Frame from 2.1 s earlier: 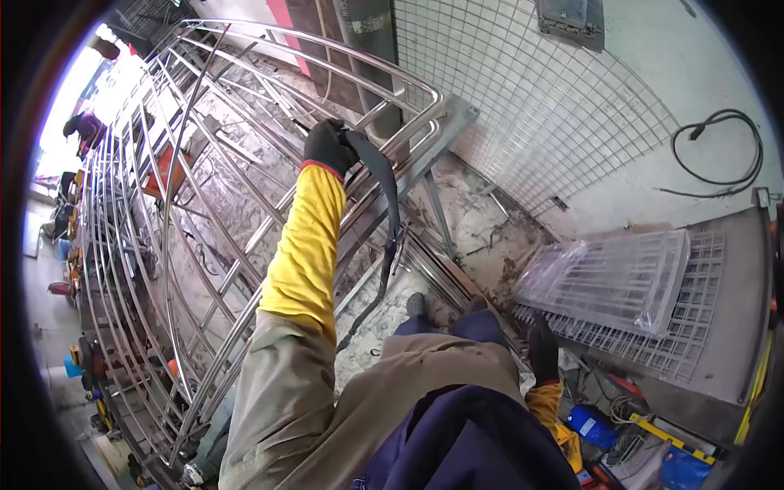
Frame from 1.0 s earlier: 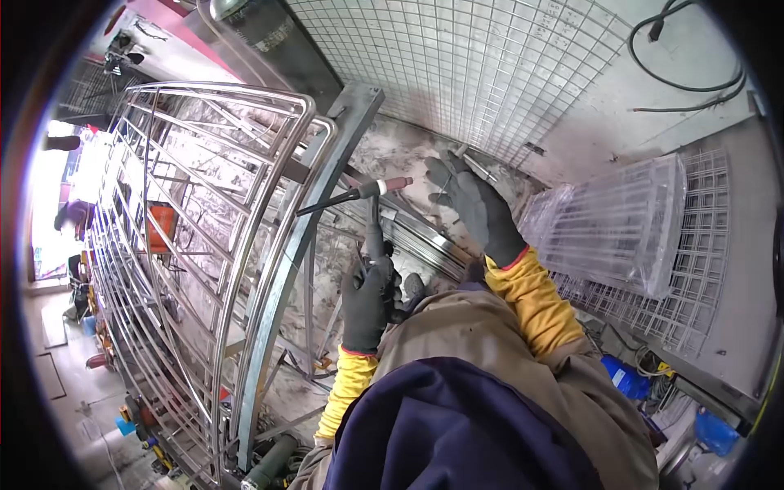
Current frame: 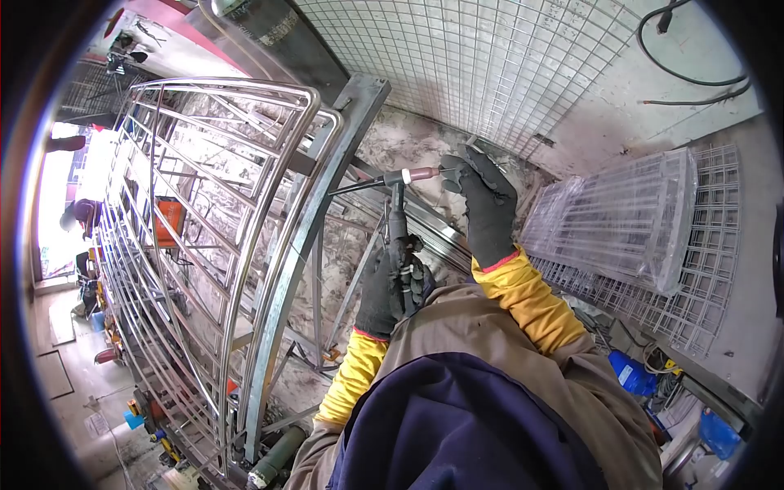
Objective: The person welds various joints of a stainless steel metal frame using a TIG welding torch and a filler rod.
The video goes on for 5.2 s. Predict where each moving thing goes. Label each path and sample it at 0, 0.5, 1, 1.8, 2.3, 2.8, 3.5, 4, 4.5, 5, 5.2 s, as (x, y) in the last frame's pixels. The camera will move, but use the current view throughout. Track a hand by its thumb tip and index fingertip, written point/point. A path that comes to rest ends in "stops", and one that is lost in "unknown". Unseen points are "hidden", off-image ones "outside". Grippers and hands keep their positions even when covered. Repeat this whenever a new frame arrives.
black TIG welding torch with pink nozzle: (397, 222) (401, 217) (415, 215) (409, 224) (402, 224) (403, 229) (408, 226) (411, 227) (411, 225) (409, 224) (403, 229)
left hand: (393, 246)/(412, 243) (398, 243)/(414, 242) (411, 245)/(423, 246) (402, 249)/(425, 247) (417, 267)/(419, 252) (414, 271)/(425, 261) (405, 257)/(430, 260) (406, 256)/(432, 256) (417, 259)/(431, 250) (416, 258)/(428, 250) (411, 267)/(423, 256)
right hand: (463, 170)/(462, 147) (489, 162)/(497, 144) (484, 170)/(457, 160) (475, 177)/(444, 165) (412, 206)/(436, 158) (415, 205)/(450, 145) (427, 197)/(443, 142) (432, 195)/(447, 143) (433, 192)/(449, 142) (429, 192)/(447, 143) (423, 189)/(428, 148)

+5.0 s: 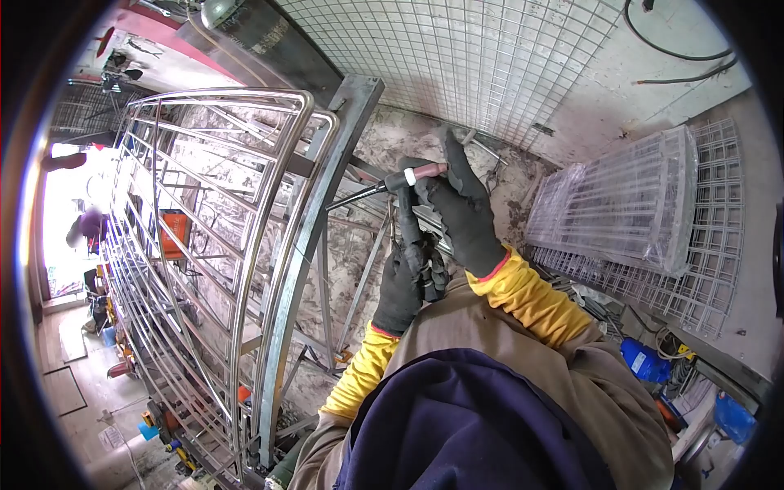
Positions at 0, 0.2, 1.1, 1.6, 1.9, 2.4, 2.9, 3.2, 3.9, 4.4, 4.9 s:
black TIG welding torch with pink nozzle: (407, 217) (402, 222) (372, 262) (373, 266) (378, 262) (379, 257) (385, 252) (388, 247) (396, 237) (395, 247) (414, 250)
left hand: (417, 250)/(428, 243) (413, 260)/(425, 249) (339, 275)/(365, 280) (345, 290)/(367, 292) (346, 284)/(369, 285) (349, 287)/(370, 290) (358, 276)/(383, 283) (382, 278)/(383, 267) (397, 255)/(391, 257) (392, 254)/(387, 254) (401, 259)/(414, 252)
right hand: (424, 182)/(439, 133) (417, 179)/(420, 140) (377, 256)/(386, 184) (380, 259)/(380, 189) (384, 255)/(384, 186) (387, 252)/(385, 183) (388, 246)/(385, 180) (391, 236)/(387, 177) (401, 227)/(404, 179) (403, 231)/(398, 200) (424, 234)/(410, 211)

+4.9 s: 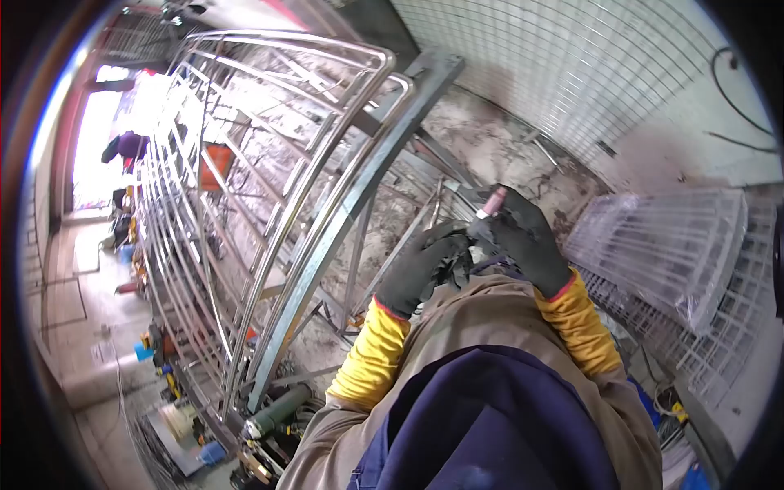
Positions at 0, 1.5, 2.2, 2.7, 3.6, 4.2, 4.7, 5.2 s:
black TIG welding torch with pink nozzle: (469, 236) (410, 186) (243, 132) (275, 92) (294, 112) (377, 167) (557, 83) (547, 65)
left hand: (454, 243)/(467, 238) (450, 229)/(449, 222) (307, 127)/(326, 119) (328, 89)/(320, 94) (338, 105)/(313, 111) (383, 115)/(366, 140) (543, 52)/(553, 76) (525, 40)/(543, 59)
right hand: (484, 224)/(475, 197) (416, 143)/(402, 132) (576, 212)/(578, 209) (579, 120)/(577, 127) (467, 78)/(468, 82) (415, 43)/(415, 47) (388, 65)/(385, 73) (347, 45)/(350, 51)

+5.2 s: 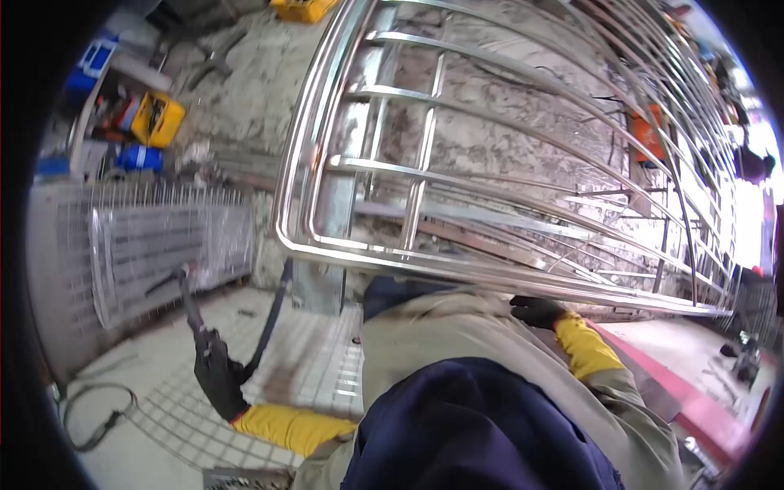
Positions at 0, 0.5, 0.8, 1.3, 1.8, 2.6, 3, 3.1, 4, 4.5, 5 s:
black TIG welding torch with pink nozzle: (195, 318) (240, 328) (238, 309) (253, 339) (321, 415) (353, 344) (365, 336) (366, 331) (356, 318) stops
left hand: (219, 342)/(213, 331) (268, 342)/(264, 338) (262, 329)/(257, 321) (283, 357)/(278, 339) (340, 431)/(337, 421) (373, 364)/(371, 353) (379, 353)/(378, 346) (381, 349)/(382, 341) (368, 340)/(365, 333) (370, 337)/(357, 328) (373, 342)/(361, 334)
right hand: (513, 312)/(510, 306) (561, 336)/(552, 325) (561, 309)/(552, 298) (600, 273)/(579, 257) (586, 236)/(558, 217) (503, 360)/(480, 369) (489, 382)/(474, 382) (476, 354)/(463, 348) (485, 352)/(475, 346) (487, 353)/(474, 349) (478, 377)/(452, 377)

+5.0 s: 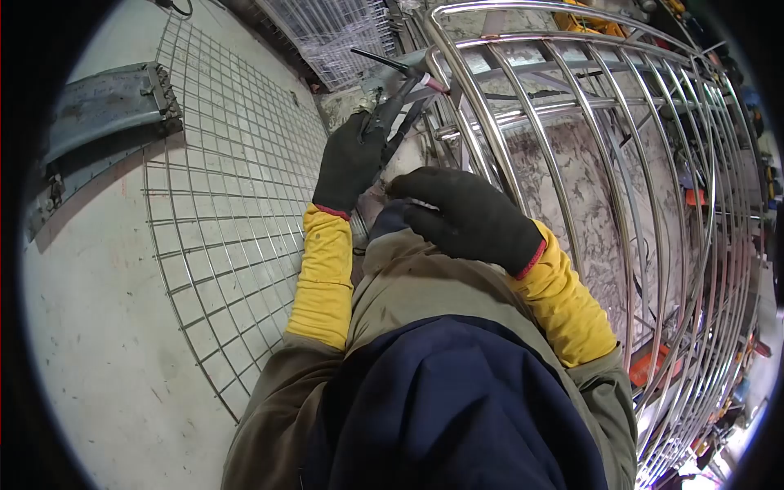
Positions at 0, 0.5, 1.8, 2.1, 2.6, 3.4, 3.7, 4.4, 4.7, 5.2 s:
left hand: (377, 127)/(374, 122) (385, 117)/(392, 113) (392, 123)/(389, 115) (386, 122)/(380, 128) (386, 127)/(385, 129) (387, 130)/(384, 132) (391, 128)/(390, 131) (387, 131)/(383, 134) (398, 126)/(387, 114) (392, 134)/(386, 135)
right hand: (412, 213)/(396, 187) (459, 154)/(449, 128) (547, 110)/(511, 63) (527, 104)/(490, 69) (585, 103)/(544, 59) (568, 99)/(526, 57) (569, 98)/(522, 54) (586, 101)/(537, 59) (539, 89)/(493, 56) (561, 92)/(513, 54)

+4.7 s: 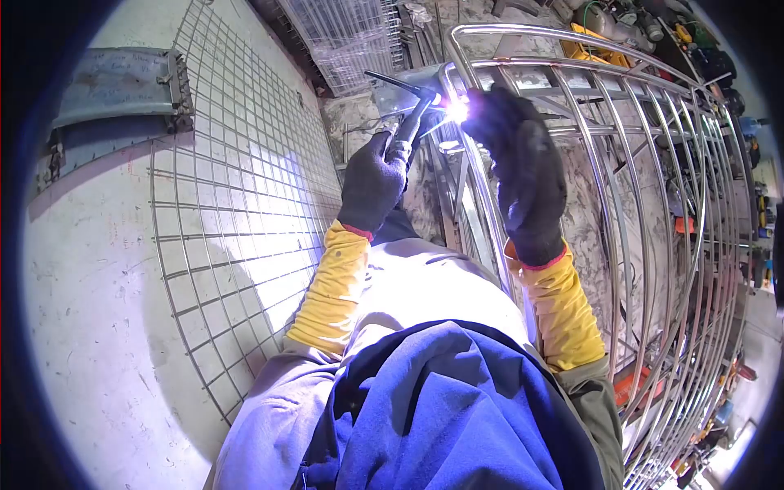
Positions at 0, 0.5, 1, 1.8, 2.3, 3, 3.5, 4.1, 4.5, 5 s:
left hand: (400, 143)/(391, 129) (394, 150)/(388, 149) (395, 150)/(390, 145) (392, 151)/(386, 155) (399, 153)/(391, 148) (402, 156)/(393, 148) (398, 153)/(390, 151) (404, 153)/(396, 150) (398, 152)/(390, 147) (403, 151)/(394, 143)
right hand: (536, 124)/(497, 88) (556, 127)/(516, 87) (573, 134)/(535, 87) (598, 137)/(563, 93) (532, 119)/(485, 85) (514, 118)/(467, 91) (571, 122)/(535, 85) (502, 120)/(459, 96) (565, 121)/(516, 84) (491, 134)/(454, 106)

